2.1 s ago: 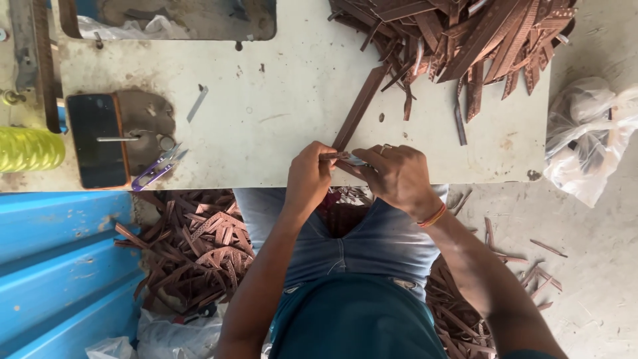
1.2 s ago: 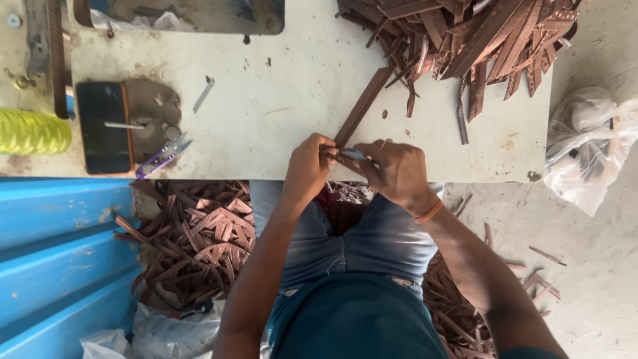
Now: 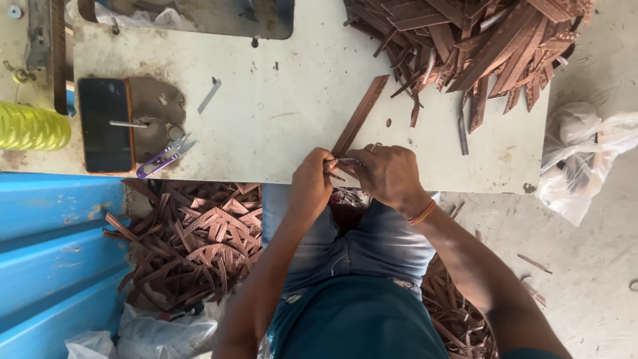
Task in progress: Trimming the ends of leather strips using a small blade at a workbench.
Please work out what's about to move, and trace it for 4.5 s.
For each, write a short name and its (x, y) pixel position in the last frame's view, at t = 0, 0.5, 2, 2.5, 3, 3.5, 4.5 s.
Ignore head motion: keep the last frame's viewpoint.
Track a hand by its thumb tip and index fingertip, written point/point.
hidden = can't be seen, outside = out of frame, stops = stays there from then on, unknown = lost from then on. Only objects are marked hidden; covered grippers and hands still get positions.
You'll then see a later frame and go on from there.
green thread snips: (349, 162) (349, 164) (353, 163) (355, 177) (494, 38) (395, 171) (374, 163)
V-shaped brown leather strap: hidden hidden hidden hidden hidden (342, 92) (350, 144)
thin brown leather strip: hidden hidden hidden hidden hidden (319, 91) (319, 175)
left hand: (325, 167)/(330, 159) (319, 164)/(324, 158) (313, 158)/(317, 153) (322, 216)/(323, 210) (339, 192)/(336, 186) (348, 209)/(350, 212) (354, 179)/(339, 181)
right hand: (348, 164)/(347, 155) (354, 166)/(354, 158) (347, 170)/(362, 149) (339, 184)/(337, 167) (486, 69)/(497, 45) (383, 175)/(380, 163) (362, 159)/(364, 152)

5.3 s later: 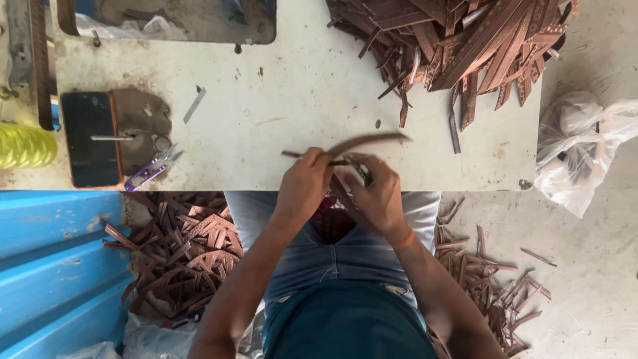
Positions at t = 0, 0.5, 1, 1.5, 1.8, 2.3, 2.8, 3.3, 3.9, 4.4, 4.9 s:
green thread snips: (362, 172) (344, 174) (353, 173) (339, 168) (339, 169) (349, 172) (339, 164) (337, 163) (338, 163) (344, 163) (339, 167)
V-shaped brown leather strap: (341, 150) (326, 136) (334, 139) stops
thin brown leather strip: (304, 157) (310, 162) (311, 169) (313, 168) (314, 168) (316, 167) (317, 170) (317, 171) (316, 171) (312, 167) (305, 168)
left hand: (336, 169)/(332, 163) (324, 160)/(320, 162) (322, 163)/(324, 162) (327, 164)/(326, 164) (325, 163)/(323, 163) stops
right hand: (342, 175)/(346, 163) (352, 175)/(351, 163) (349, 176)/(349, 158) (347, 171)/(341, 164) (346, 171)/(343, 166) (347, 173)/(347, 157) (345, 162)/(343, 160) (345, 163)/(347, 163) (345, 164)/(346, 163) stops

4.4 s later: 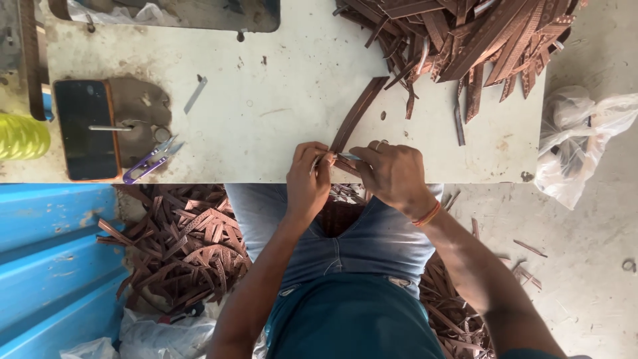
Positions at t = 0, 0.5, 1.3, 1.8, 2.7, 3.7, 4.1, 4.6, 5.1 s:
green thread snips: (352, 157) (346, 160) (364, 158) (351, 155) (353, 161) (348, 161) (346, 159) (362, 169) (334, 178)
V-shaped brown leather strap: (343, 135) (344, 137) (353, 135) (347, 134) (343, 137) (344, 136) (344, 136) (357, 144) (199, 272)
thin brown leather strip: (319, 161) (312, 161) (315, 161) (318, 161) (304, 161) (303, 161) (303, 163) (273, 164) hidden
left hand: (330, 155)/(328, 157) (328, 154)/(329, 157) (324, 153)/(324, 155) (328, 155)/(325, 156) (321, 152)/(323, 154) (318, 151)/(322, 154) (320, 153)/(324, 156) (282, 159)/(292, 158) (336, 194)/(341, 195)
right hand: (356, 158)/(355, 155) (352, 162)/(353, 161) (360, 161)/(367, 144) (355, 160)/(351, 150) (356, 160)/(354, 156) (347, 161)/(347, 156) (348, 161)/(349, 155) (365, 177)/(367, 162) (330, 189)/(325, 160)

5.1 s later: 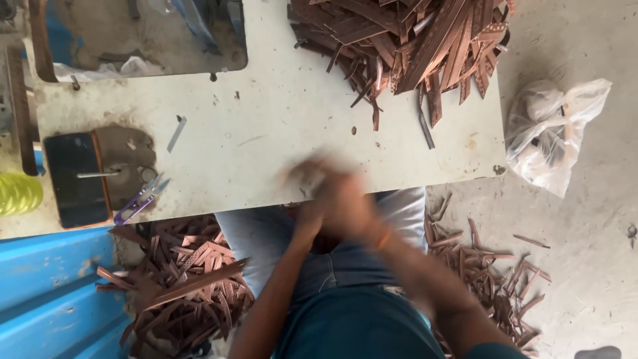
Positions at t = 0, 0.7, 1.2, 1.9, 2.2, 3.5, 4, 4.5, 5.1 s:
green thread snips: (311, 182) (459, 118) (345, 141) (356, 165) (347, 164) (334, 164) (328, 160) (329, 163) (347, 160)
V-shaped brown leather strap: hidden (372, 97) (312, 148) (324, 140) (325, 142) (319, 137) (318, 137) (317, 138) (309, 141)
thin brown leather strip: hidden (360, 129) (299, 156) (280, 162) (306, 161) (298, 160) stops
left hand: (325, 203)/(330, 204) (327, 210)/(325, 208) (339, 225)/(336, 224) (319, 155)/(315, 156) (318, 159)/(316, 162) (314, 157)/(316, 158) (313, 158)/(314, 156) (311, 158)/(314, 157) (308, 159)/(307, 157)
right hand: (309, 194)/(300, 167) (438, 95)/(427, 93) (337, 141)/(336, 129) (337, 166)/(342, 148) (342, 169)/(344, 150) (335, 167)/(337, 159) (333, 162)/(331, 156) (331, 167)/(333, 160) (337, 168)/(344, 150)

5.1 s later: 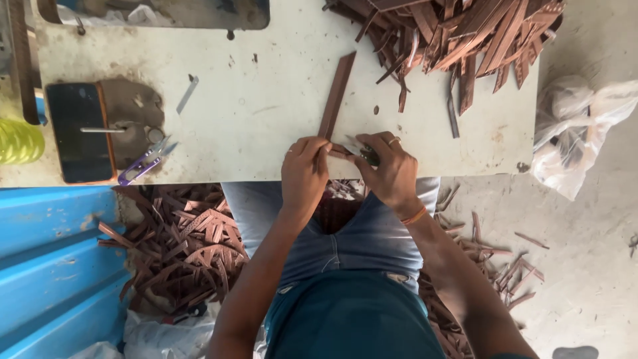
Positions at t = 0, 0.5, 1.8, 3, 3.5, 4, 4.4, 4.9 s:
green thread snips: (365, 152) (345, 156) (337, 149) (360, 152) (356, 152) (335, 151) (338, 151) (331, 151)
thin brown leather strip: (307, 147) (306, 146) (295, 150) hidden (290, 132) (298, 139) (287, 144) (282, 144)
left hand: (323, 146)/(323, 144) (313, 142)/(314, 146) (309, 142)/(313, 146) (332, 148)/(319, 140) (314, 148)/(308, 150) (317, 151)/(312, 149) (312, 149)/(309, 149) (309, 150)/(307, 149)
right hand: (353, 158)/(362, 141) (344, 160)/(348, 146) (335, 152)/(339, 145) (346, 157)/(359, 136) (344, 158)/(354, 138) (332, 155)/(335, 145) (336, 154)/(340, 150) (331, 149)/(334, 148)

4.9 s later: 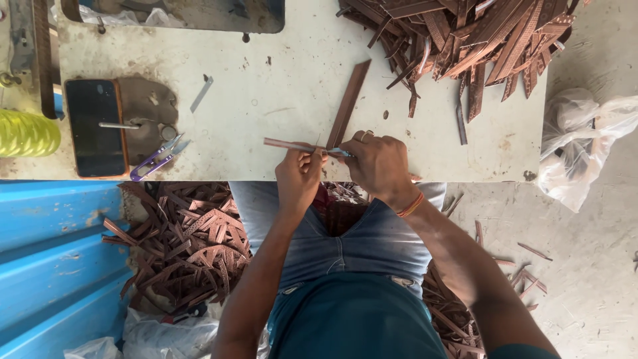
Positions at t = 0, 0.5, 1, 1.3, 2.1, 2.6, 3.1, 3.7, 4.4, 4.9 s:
green thread snips: (341, 154) (371, 163) (298, 206) outside (397, 99) (351, 154) (357, 153) (355, 172) (375, 169) (369, 165)
V-shaped brown leather strap: (337, 132) (351, 137) (212, 264) hidden hidden hidden hidden hidden hidden hidden
V-shaped brown leather strap: hidden hidden hidden hidden (326, 134) (322, 133) (328, 128) (333, 128) (345, 146) (349, 139)
thin brown leather strip: (293, 146) (253, 149) hidden hidden hidden hidden hidden hidden hidden hidden
left hand: (319, 152)/(317, 151) (268, 148)/(273, 147) (319, 188)/(325, 179) (346, 195)/(345, 193) (363, 229)/(359, 230) (342, 225)/(342, 223) (320, 150)/(324, 128) (327, 152)/(326, 139) (340, 162)/(336, 162) (339, 156)/(337, 155)
right hand: (342, 152)/(344, 151) (364, 166)/(371, 153) (311, 206)/(294, 178) outside (386, 101)/(387, 93) (345, 154)/(347, 142) (353, 153)/(353, 141) (342, 170)/(354, 154) (367, 169)/(368, 157) (363, 166)/(367, 148)

